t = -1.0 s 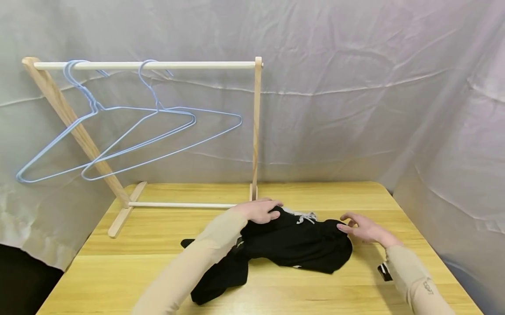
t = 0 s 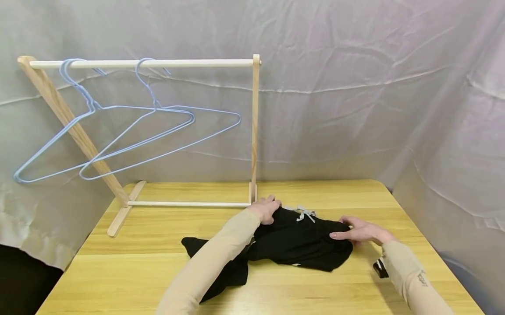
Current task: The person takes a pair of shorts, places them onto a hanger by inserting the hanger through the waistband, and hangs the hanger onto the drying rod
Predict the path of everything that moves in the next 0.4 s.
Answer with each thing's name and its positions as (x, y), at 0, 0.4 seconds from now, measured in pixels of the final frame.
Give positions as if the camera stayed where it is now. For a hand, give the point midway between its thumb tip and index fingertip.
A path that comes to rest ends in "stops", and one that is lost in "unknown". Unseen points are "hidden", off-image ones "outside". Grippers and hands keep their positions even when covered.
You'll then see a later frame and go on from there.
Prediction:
black shorts with white drawstring: (280, 241) (284, 227)
left hand: (278, 213) (273, 197)
right hand: (336, 234) (342, 207)

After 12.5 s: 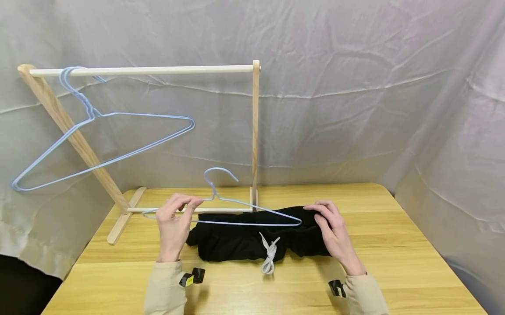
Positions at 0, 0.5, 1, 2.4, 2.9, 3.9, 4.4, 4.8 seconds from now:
light blue wire hanger: (219, 211) (234, 213) (255, 218) (274, 223) (285, 226) (298, 221) (303, 217) (306, 215)
left hand: (203, 200) (220, 202) (238, 206) (250, 211) (261, 214) (267, 218) (250, 235) (243, 229)

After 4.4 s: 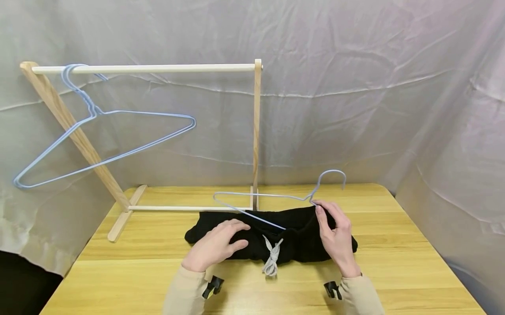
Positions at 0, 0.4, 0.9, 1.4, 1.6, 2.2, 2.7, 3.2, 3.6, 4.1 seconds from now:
light blue wire hanger: (304, 216) (306, 215) (307, 215) (308, 214) (310, 214) (314, 214) (315, 216) (313, 223) (306, 226) (291, 230)
left hand: (250, 234) (244, 228) (234, 231) (226, 235) (227, 233) (222, 207) (215, 204) (214, 204) (226, 207) (247, 215)
right hand: (316, 206) (318, 204) (320, 203) (321, 203) (323, 203) (328, 203) (328, 206) (324, 209) (315, 213) (302, 216)

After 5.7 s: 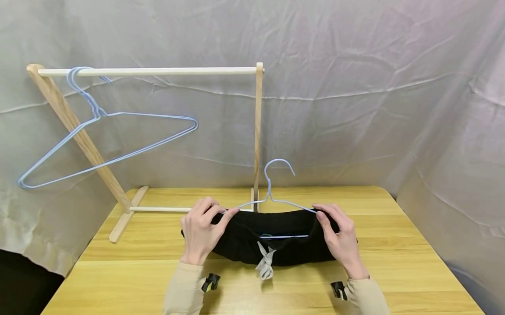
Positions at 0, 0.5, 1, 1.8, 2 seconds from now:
black shorts with white drawstring: (269, 241) (269, 239) (266, 239) (257, 232) hidden
light blue wire hanger: (271, 218) (270, 217) (266, 215) (252, 205) hidden
left hand: (234, 212) (231, 211) (230, 207) (217, 203) unknown
right hand: (316, 209) (318, 208) (316, 207) (294, 171) unknown

